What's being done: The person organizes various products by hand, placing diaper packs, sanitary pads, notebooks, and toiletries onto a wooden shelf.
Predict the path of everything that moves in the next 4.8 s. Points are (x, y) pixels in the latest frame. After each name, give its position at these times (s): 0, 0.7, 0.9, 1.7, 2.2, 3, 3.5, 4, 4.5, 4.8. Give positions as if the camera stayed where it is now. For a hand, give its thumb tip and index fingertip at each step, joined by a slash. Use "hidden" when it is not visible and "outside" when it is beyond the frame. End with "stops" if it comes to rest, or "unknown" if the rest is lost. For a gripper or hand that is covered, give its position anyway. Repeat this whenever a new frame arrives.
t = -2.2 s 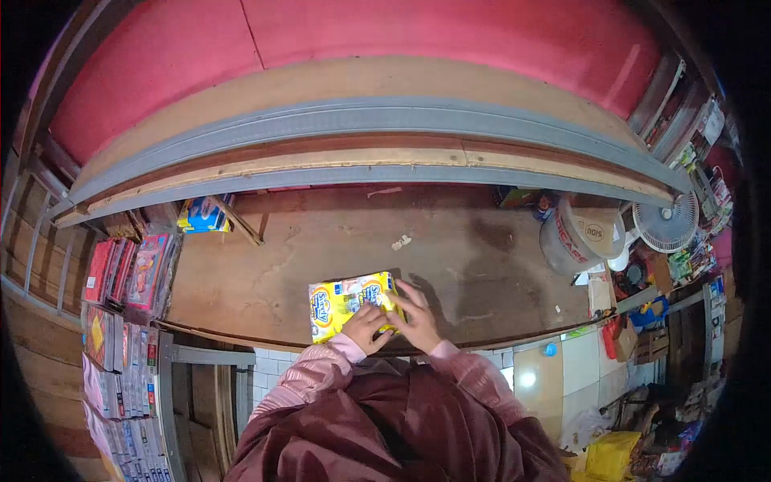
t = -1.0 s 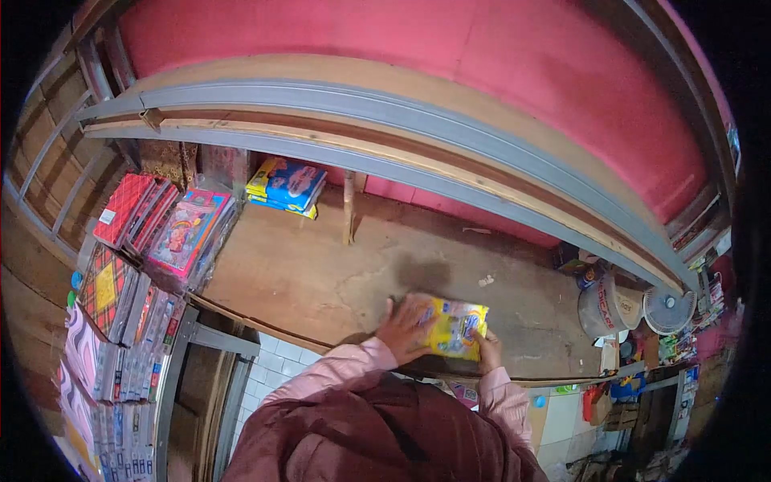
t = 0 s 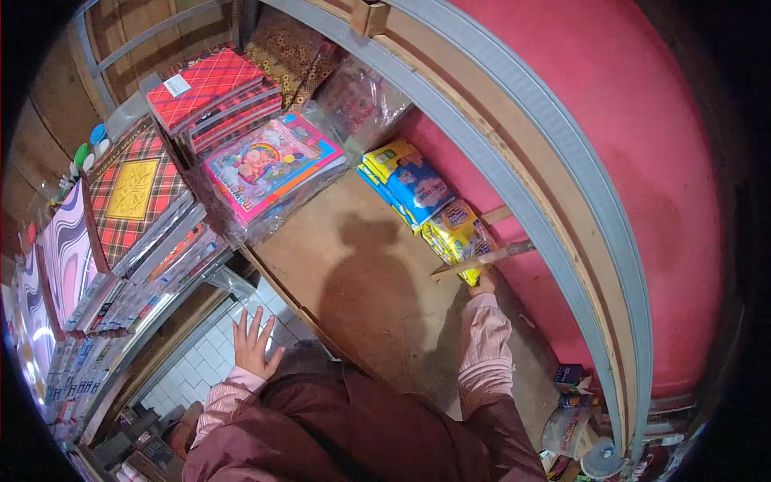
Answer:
folded yellow Sweety diaper pack: (460, 239) (454, 255) stops
left hand: (281, 351)/(272, 318) (302, 345)/(309, 318) (343, 359)/(362, 336) outside outside outside outside outside outside outside
right hand: (478, 261)/(479, 258) (499, 310)/(496, 306) (510, 372)/(509, 366) outside outside unknown

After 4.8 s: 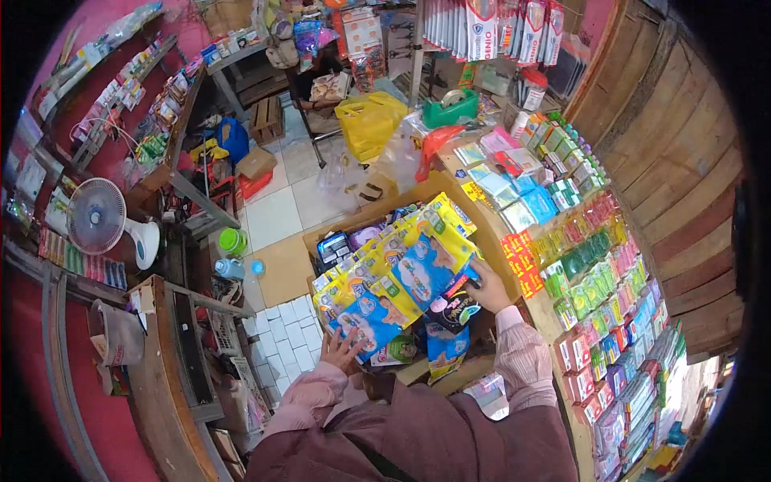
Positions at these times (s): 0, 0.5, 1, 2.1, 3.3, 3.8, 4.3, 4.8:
blue and yellow diaper sachet strip: (404, 283) (417, 296) outside outside outside outside outside outside
left hand: (352, 361)/(365, 339) (348, 353)/(353, 350) (359, 445)/(329, 409) outside outside outside outside outside
right hand: (467, 283)/(469, 261) (501, 263)/(501, 254) outside (133, 475)/(126, 471) outside outside outside/(218, 481) outside

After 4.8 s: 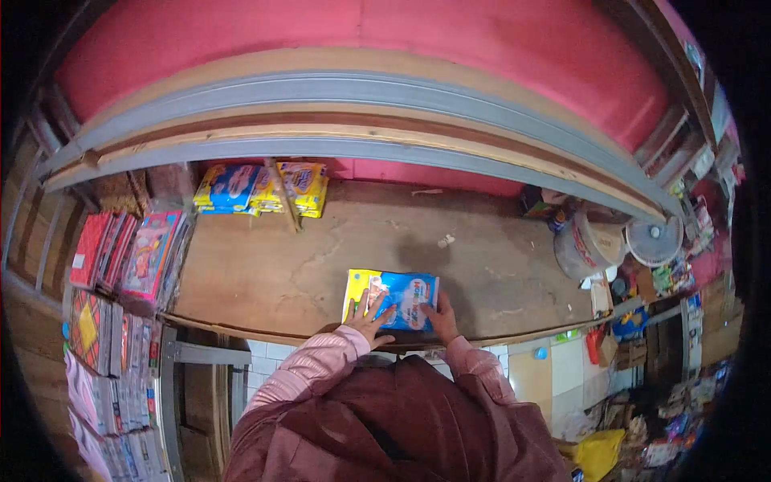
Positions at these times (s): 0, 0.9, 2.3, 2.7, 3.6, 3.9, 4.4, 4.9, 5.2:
blue and yellow diaper sachet strip: (392, 300) (359, 219) (196, 193) (189, 197) (265, 155) stops
left hand: (392, 339)/(394, 307) (226, 305)/(214, 286) (222, 304)/(217, 291) (224, 304)/(217, 291) (353, 452)/(357, 455) outside outside outside outside
right hand: (421, 304)/(430, 288) (387, 231)/(392, 223) (211, 203)/(189, 184) (204, 209)/(181, 188) outside outside outside outside outside

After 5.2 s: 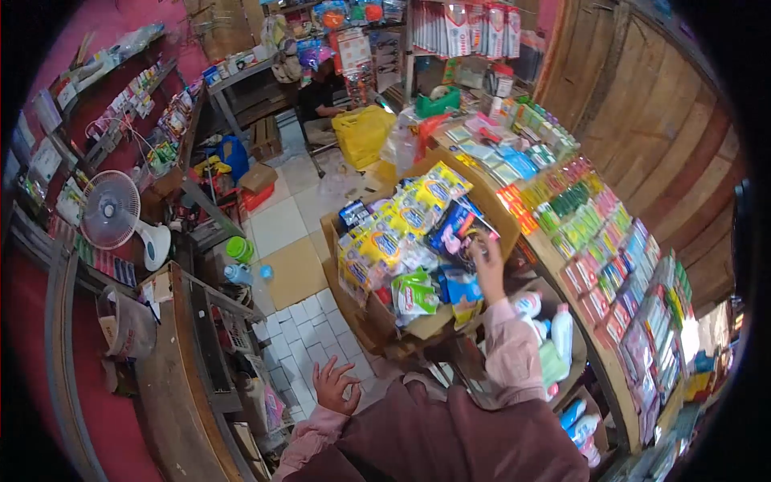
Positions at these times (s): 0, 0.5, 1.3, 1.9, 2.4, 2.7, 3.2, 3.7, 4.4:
yellow Sweety diaper sachet strip: (400, 225) (402, 236) (343, 236) (329, 273) (236, 395) (249, 481) outside hidden hidden
left hand: (355, 385)/(357, 384) (350, 345)/(351, 342) (405, 250)/(376, 221) (363, 266)/(340, 250) (128, 403)/(122, 376) unknown
right hand: (470, 248)/(476, 234) (461, 188)/(467, 189) (388, 222)/(388, 202) (374, 263)/(363, 227) (344, 280)/(339, 270) (312, 352)/(299, 385) outside outside outside

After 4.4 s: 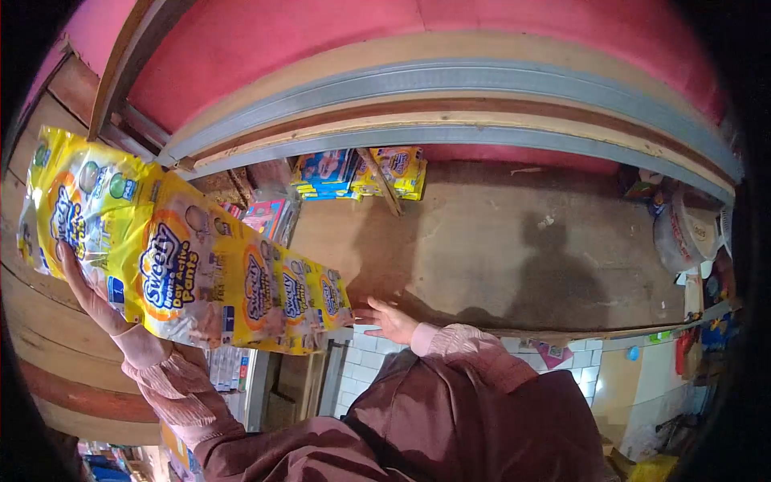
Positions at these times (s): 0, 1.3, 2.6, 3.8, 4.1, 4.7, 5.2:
yellow Sweety diaper sachet strip: (205, 271) (404, 275) (402, 275) (447, 280) (410, 270) (381, 273) (388, 274)
left hand: (84, 258)/(62, 242) (309, 250)/(309, 242) (331, 263)/(322, 242) (434, 305)/(438, 284) (430, 309)/(432, 289) (346, 262)/(362, 266) (367, 271)/(371, 269)
right hand: (370, 297)/(359, 303) (519, 292)/(531, 285) (445, 290)/(457, 272) (508, 292)/(516, 277) (442, 275)/(452, 242) (353, 308)/(355, 273) (358, 305)/(352, 286)

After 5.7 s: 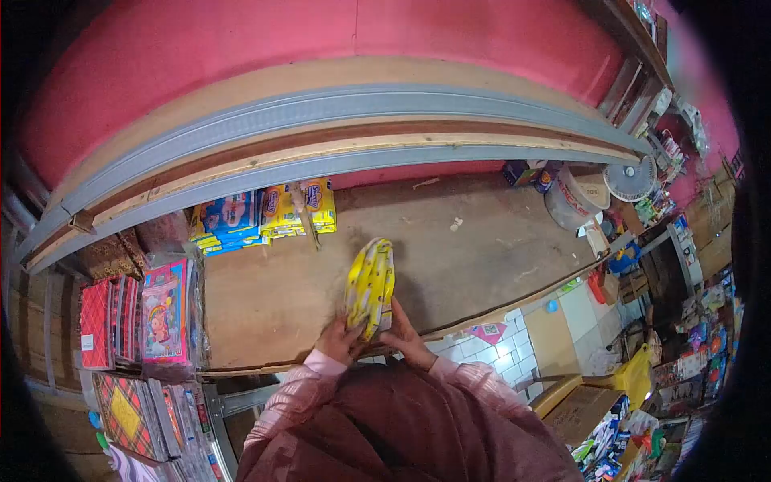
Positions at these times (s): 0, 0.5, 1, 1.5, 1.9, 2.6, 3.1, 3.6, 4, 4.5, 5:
yellow Sweety diaper sachet strip: (370, 289) (363, 290) (393, 296) (390, 302) (392, 209) (300, 187) stops
left hand: (363, 345)/(363, 324) (372, 361)/(375, 344) (373, 341)/(363, 309) (392, 327)/(405, 310) (300, 350)/(288, 327) (278, 411)/(264, 400) (259, 402)/(249, 390) (298, 380)/(300, 368) (407, 432)/(418, 429) outside (538, 454)/(546, 455)
right hand: (380, 338)/(391, 296) (364, 347)/(385, 296) (423, 297)/(414, 292) (413, 311)/(423, 293) (417, 218)/(418, 206) (329, 170)/(320, 176) (345, 173)/(345, 165) (464, 244)/(466, 236) (559, 425)/(558, 413) outside (555, 480)/(553, 473)

